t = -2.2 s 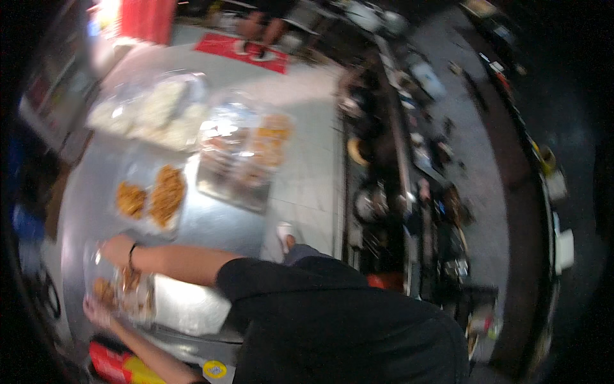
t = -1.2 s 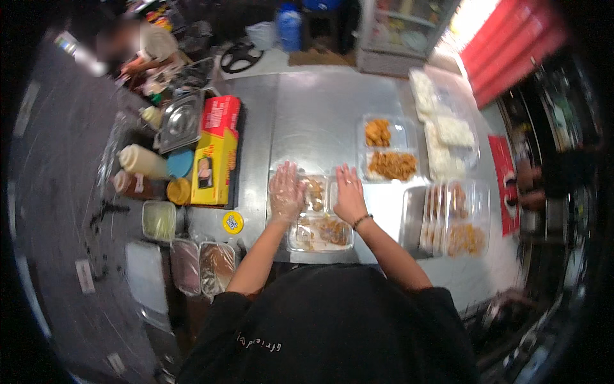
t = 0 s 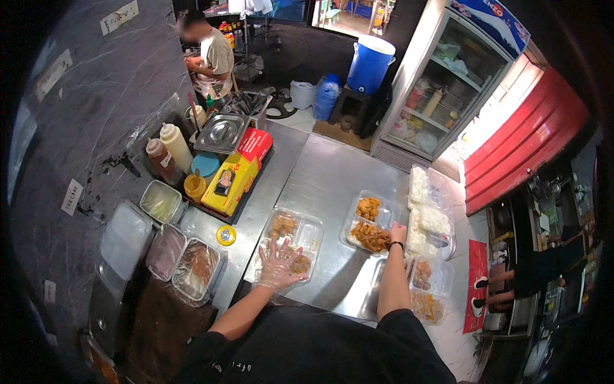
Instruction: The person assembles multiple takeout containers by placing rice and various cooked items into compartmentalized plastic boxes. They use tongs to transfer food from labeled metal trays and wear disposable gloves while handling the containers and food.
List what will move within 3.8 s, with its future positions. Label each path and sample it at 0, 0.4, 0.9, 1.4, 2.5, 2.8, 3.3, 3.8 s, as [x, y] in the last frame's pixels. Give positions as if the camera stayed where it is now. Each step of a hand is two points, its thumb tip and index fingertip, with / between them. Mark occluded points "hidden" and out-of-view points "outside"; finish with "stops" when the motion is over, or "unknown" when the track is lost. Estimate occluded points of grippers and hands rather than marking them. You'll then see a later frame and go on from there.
clear takeout container with meat and side dish: [371, 224] [374, 222] [302, 230] stops
clear plastic container lid: hidden hidden hidden [135, 242] [268, 229] [303, 220] [305, 226] [306, 227]
left hand: [308, 277]/[302, 247] [311, 272]/[306, 244] [216, 244]/[209, 237] [116, 257]/[101, 266] [252, 207]/[254, 199] [286, 197]/[286, 193] [286, 202]/[288, 199] [296, 207]/[293, 192]
right hand: [392, 223]/[398, 226] [393, 230]/[393, 228] [335, 228]/[336, 225] [354, 219]/[364, 213] [296, 242]/[305, 227] [329, 227]/[335, 224] [326, 234]/[335, 216] [325, 236]/[326, 208]

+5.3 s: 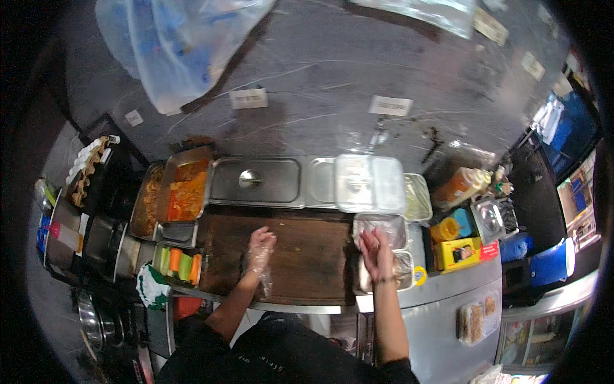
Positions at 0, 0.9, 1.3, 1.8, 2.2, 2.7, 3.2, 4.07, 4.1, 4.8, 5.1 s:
stack of clear plastic lids: [369, 183] [428, 260] [414, 352] [413, 341] stops
steel pan lid: [254, 180] [254, 180] [254, 180] [256, 175] [242, 165] [182, 193] stops
steel pan lid: [345, 182] [345, 182] [345, 182] [345, 182] [345, 182] [356, 182] [209, 204] hidden hidden hidden hidden
green and white cleaning cloth: [153, 286] [153, 286] [153, 286] [153, 286] [153, 286] [153, 286] [148, 282] [142, 276] [149, 280] [156, 279] [150, 275]
left hand: [271, 235]/[264, 226] [238, 246]/[237, 244] [264, 219]/[270, 175] [254, 206]/[275, 163] [264, 204]/[246, 137] [209, 187]/[184, 169] [149, 193]/[146, 185] [150, 270]/[142, 265] [156, 279]/[147, 273] [175, 283]/[163, 279] [147, 278]/[147, 282]
right hand: [383, 231]/[376, 232] [454, 285]/[453, 277] [435, 352]/[451, 346] [432, 320]/[448, 302] [401, 260]/[412, 234] [361, 185]/[363, 178] [267, 223]/[245, 192] [308, 246]/[310, 217] [314, 261]/[318, 235] [299, 348]/[297, 336] [309, 357]/[311, 344]

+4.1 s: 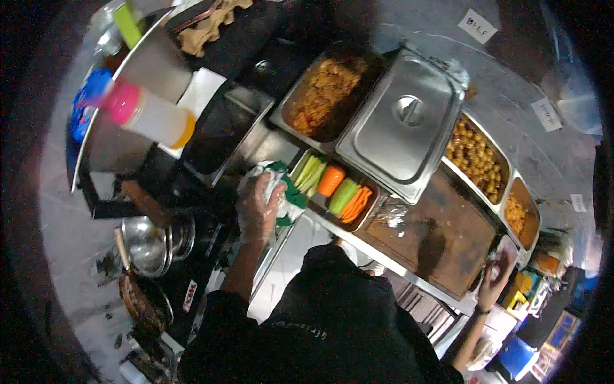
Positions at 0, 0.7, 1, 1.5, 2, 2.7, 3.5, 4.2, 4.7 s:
green and white cleaning cloth: [273, 194] [266, 183] [269, 182] [425, 215] [423, 211] [431, 197] [432, 185] [383, 233] [408, 204]
left hand: [285, 194]/[268, 180] [290, 193]/[272, 183] [264, 185]/[257, 187] [408, 251]/[405, 238] [393, 224]/[394, 214] [398, 215]/[400, 209] [385, 223]/[389, 216] [372, 219]/[372, 210] [320, 224]/[323, 220]
right hand: [487, 262]/[505, 247] [411, 317]/[420, 308] [410, 326]/[420, 316] [409, 295]/[417, 282] [411, 214]/[425, 197] [424, 202]/[432, 184] [425, 183]/[430, 171] [368, 243]/[361, 225] [395, 205]/[402, 189]

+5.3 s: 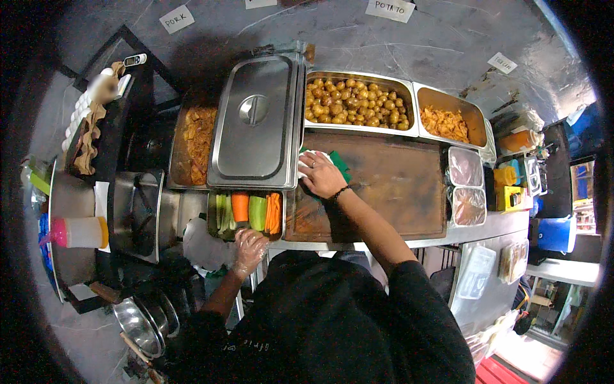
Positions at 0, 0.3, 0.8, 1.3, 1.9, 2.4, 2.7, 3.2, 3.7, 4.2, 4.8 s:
green and white cleaning cloth: [322, 170] [331, 225] [435, 197] stops
clear compartment container with rice: hidden hidden hidden [498, 339] [498, 339] [501, 334] [507, 321] [492, 300] [485, 288] [454, 266] [338, 187]
clear compartment container with rice: hidden hidden hidden hidden [502, 347] [502, 347] [502, 347] [474, 333] [491, 330] [505, 295] [408, 196]
left hand: [265, 247]/[266, 240] [269, 250]/[268, 242] [320, 226]/[317, 205] [418, 234]/[422, 225] [477, 311]/[480, 304] [494, 320]/[499, 312] [505, 311]/[501, 301] [501, 286]/[490, 286] [489, 273]/[481, 276] [446, 252]/[443, 244] [311, 176]/[306, 170]
right hand: [304, 184]/[296, 168] [327, 240]/[314, 224] [394, 202]/[400, 178] [478, 317]/[485, 313] [489, 344]/[487, 349] [500, 339]/[498, 339] [503, 327]/[501, 325] [476, 349]/[474, 351] [495, 344]/[493, 341] [523, 289]/[523, 284] [416, 166]/[407, 158]

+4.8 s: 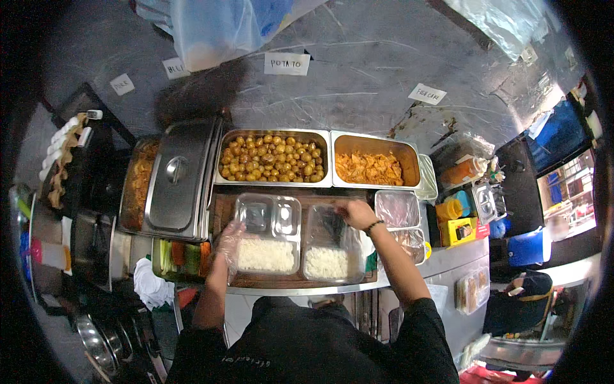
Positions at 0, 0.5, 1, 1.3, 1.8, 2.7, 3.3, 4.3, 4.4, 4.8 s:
green and white cleaning cloth: [367, 252] [357, 228] [362, 246] [423, 246] [433, 267] stops
clear compartment container with rice: [267, 234] [262, 227] [262, 227] [262, 227] [262, 227] [262, 227] [262, 227] [262, 227] [262, 227] [288, 227]
clear compartment container with rice: [332, 243] [329, 233] [325, 225] [325, 223] [342, 224] stops
black-tipped metal tongs: hidden hidden hidden hidden hidden hidden [192, 280] [310, 162] [316, 165] [308, 224]
small glazed potatoes: hidden hidden hidden hidden hidden hidden hidden hidden [279, 156] [274, 214]
left hand: [242, 224]/[240, 218] [301, 267]/[300, 240] [331, 264]/[337, 256] [334, 255]/[334, 250] [315, 291]/[310, 279] [179, 351]/[178, 345] [211, 306]/[208, 294] [263, 253]/[258, 241] [261, 250]/[257, 238] [266, 256]/[268, 246]
right hand: [344, 213]/[335, 205] [364, 250]/[363, 229] [367, 253]/[368, 242] [429, 259]/[433, 247] [388, 264]/[388, 253] [120, 237]/[120, 221] [213, 303]/[223, 279] [336, 180]/[335, 160] [339, 184]/[342, 167] [334, 245]/[339, 225]

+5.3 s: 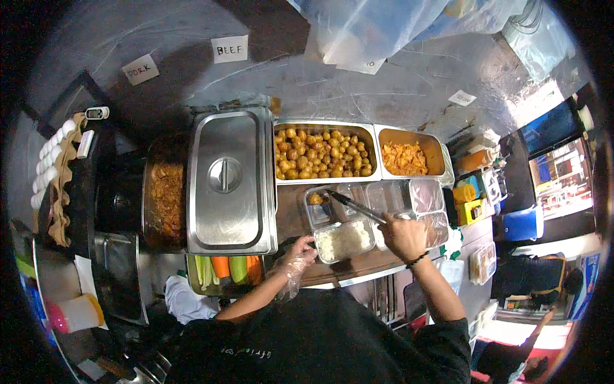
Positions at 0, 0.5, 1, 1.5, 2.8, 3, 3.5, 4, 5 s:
black-tipped metal tongs: [359, 208] [359, 165] [354, 164] [348, 223] [413, 162] [400, 160] [416, 164] [419, 184] [366, 219]
small glazed potatoes: hidden hidden [313, 160] [319, 217] [326, 220] [326, 220] [326, 220] [326, 220] hidden
portion of orange fish cake: hidden hidden hidden hidden [400, 158] [393, 153] [402, 153] [396, 158] [328, 202]
left hand: [316, 252]/[314, 238] [298, 249]/[289, 235] [304, 252]/[294, 240] [307, 239]/[299, 227] [306, 244]/[299, 231] [303, 245]/[295, 232] [306, 245]/[300, 232] [310, 245]/[305, 233] [306, 235]/[305, 227]
right hand: [384, 229]/[387, 218] [382, 182]/[389, 164] [378, 178]/[380, 167] [374, 240]/[378, 224] [417, 170]/[429, 169] [409, 167]/[416, 168] [427, 181]/[434, 181] [431, 210]/[437, 203] [389, 248]/[394, 230]

